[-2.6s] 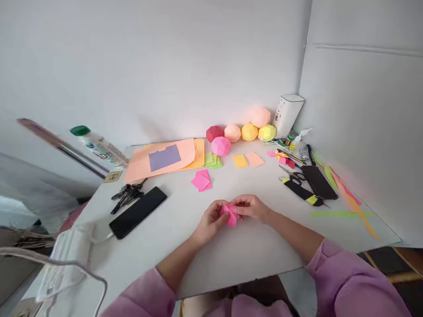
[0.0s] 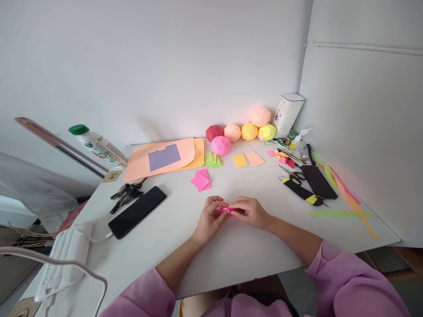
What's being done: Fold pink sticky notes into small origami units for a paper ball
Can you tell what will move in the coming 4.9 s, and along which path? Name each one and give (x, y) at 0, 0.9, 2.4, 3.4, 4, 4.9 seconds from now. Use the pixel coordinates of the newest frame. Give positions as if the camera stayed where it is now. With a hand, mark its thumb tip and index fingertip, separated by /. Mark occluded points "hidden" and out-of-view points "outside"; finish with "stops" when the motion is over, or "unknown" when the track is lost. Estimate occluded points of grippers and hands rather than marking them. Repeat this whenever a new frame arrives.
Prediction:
folded pink sticky note: (226, 210) (231, 216) (231, 219) (229, 219) (233, 219) (228, 209)
left hand: (229, 211)/(230, 207) (229, 213)/(233, 213) (228, 214)/(231, 218) (225, 206)/(214, 220) (230, 213)/(231, 220) (228, 208)/(221, 201)
right hand: (233, 211)/(227, 211) (232, 211)/(231, 213) (232, 215)/(237, 218) (233, 217)/(241, 220) (232, 209)/(236, 213) (233, 207)/(229, 202)

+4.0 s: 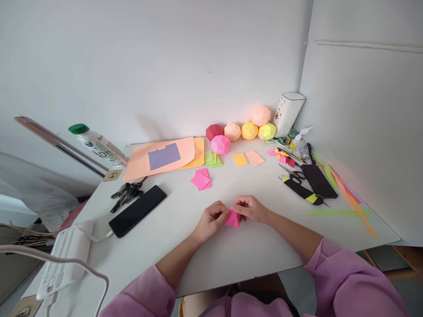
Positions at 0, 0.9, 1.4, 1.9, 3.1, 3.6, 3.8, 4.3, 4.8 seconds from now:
folded pink sticky note: (233, 217) (228, 208) (228, 210) (227, 208) (231, 211) (230, 214) stops
left hand: (230, 212)/(231, 219) (228, 207)/(221, 200) (230, 209)/(229, 204) (230, 208)/(227, 202) (229, 211)/(233, 210) (230, 211)/(232, 214) (230, 211)/(232, 215) (230, 211)/(231, 215) (231, 212)/(218, 220)
right hand: (232, 208)/(236, 212) (233, 206)/(229, 201) (232, 209)/(228, 206) (231, 214)/(228, 208) (230, 211)/(235, 212) (230, 213)/(236, 214) (230, 213)/(235, 213) (232, 215)/(235, 217) (233, 216)/(237, 220)

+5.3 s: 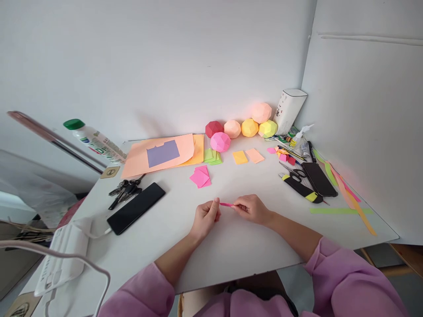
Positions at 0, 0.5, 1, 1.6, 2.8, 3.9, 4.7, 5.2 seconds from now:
left hand: (220, 199)/(218, 218) (224, 200)/(229, 208) (224, 201)/(224, 212) (225, 202)/(225, 215) (227, 204)/(227, 212) (231, 206)/(229, 212) (232, 210)/(235, 208) (232, 210)/(232, 208)
right hand: (233, 206)/(236, 212) (236, 203)/(231, 206) (231, 211)/(227, 206) (234, 207)/(231, 207) (232, 211)/(230, 213) (234, 211)/(230, 216) (231, 208)/(233, 211) (229, 208)/(233, 209)

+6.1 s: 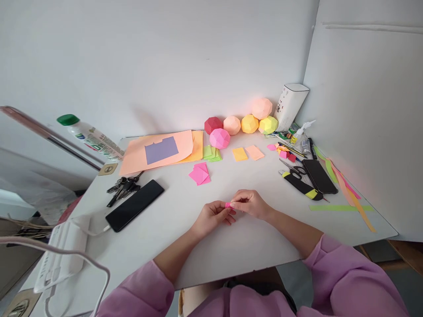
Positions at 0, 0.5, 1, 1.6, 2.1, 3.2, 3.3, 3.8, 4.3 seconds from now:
left hand: (232, 207)/(233, 210) (230, 207)/(228, 213) (231, 208)/(228, 215) (229, 206)/(228, 216) (226, 200)/(230, 205) (231, 209)/(234, 200) (230, 208)/(234, 201) (228, 208)/(230, 195) (230, 212)/(234, 199)
right hand: (231, 205)/(233, 208) (230, 210)/(228, 208) (234, 212)/(232, 212) (236, 208)/(231, 203) (232, 203)/(234, 204) (231, 207)/(231, 209) (232, 207)/(232, 207) (231, 209)/(231, 208) (238, 212)/(242, 212)

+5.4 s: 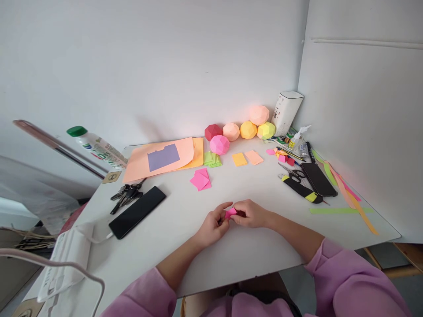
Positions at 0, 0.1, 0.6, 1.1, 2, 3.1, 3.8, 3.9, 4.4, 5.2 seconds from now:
left hand: (230, 220)/(233, 204) (231, 218)/(232, 202) (229, 209)/(227, 213) (230, 209)/(229, 213) (229, 208)/(229, 213) (231, 213)/(230, 220) (232, 217)/(229, 224) (231, 219)/(228, 225) (232, 218)/(224, 224) (230, 218)/(223, 224)
right hand: (235, 218)/(242, 218) (235, 215)/(245, 217) (232, 215)/(234, 214) (233, 211)/(239, 216) (232, 213)/(230, 216) (232, 210)/(232, 211) (234, 217)/(236, 217) (235, 218)/(240, 218) stops

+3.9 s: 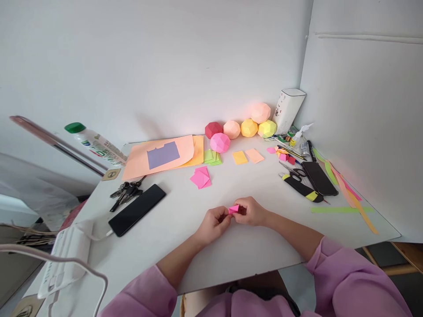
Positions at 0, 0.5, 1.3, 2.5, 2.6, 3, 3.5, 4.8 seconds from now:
folded pink sticky note: (233, 209) (232, 209) (232, 210) (230, 209) (229, 209) (229, 204) stops
left hand: (231, 217)/(228, 224) (232, 217)/(224, 222) (230, 217)/(223, 222) (226, 204)/(222, 221) (225, 203)/(221, 221) (222, 199)/(225, 210) stops
right hand: (235, 216)/(240, 216) (239, 216)/(243, 215) (239, 215)/(241, 215) (236, 209)/(227, 205) (237, 208)/(228, 208) (236, 204)/(229, 203) (235, 204)/(233, 206) (233, 199)/(231, 203)

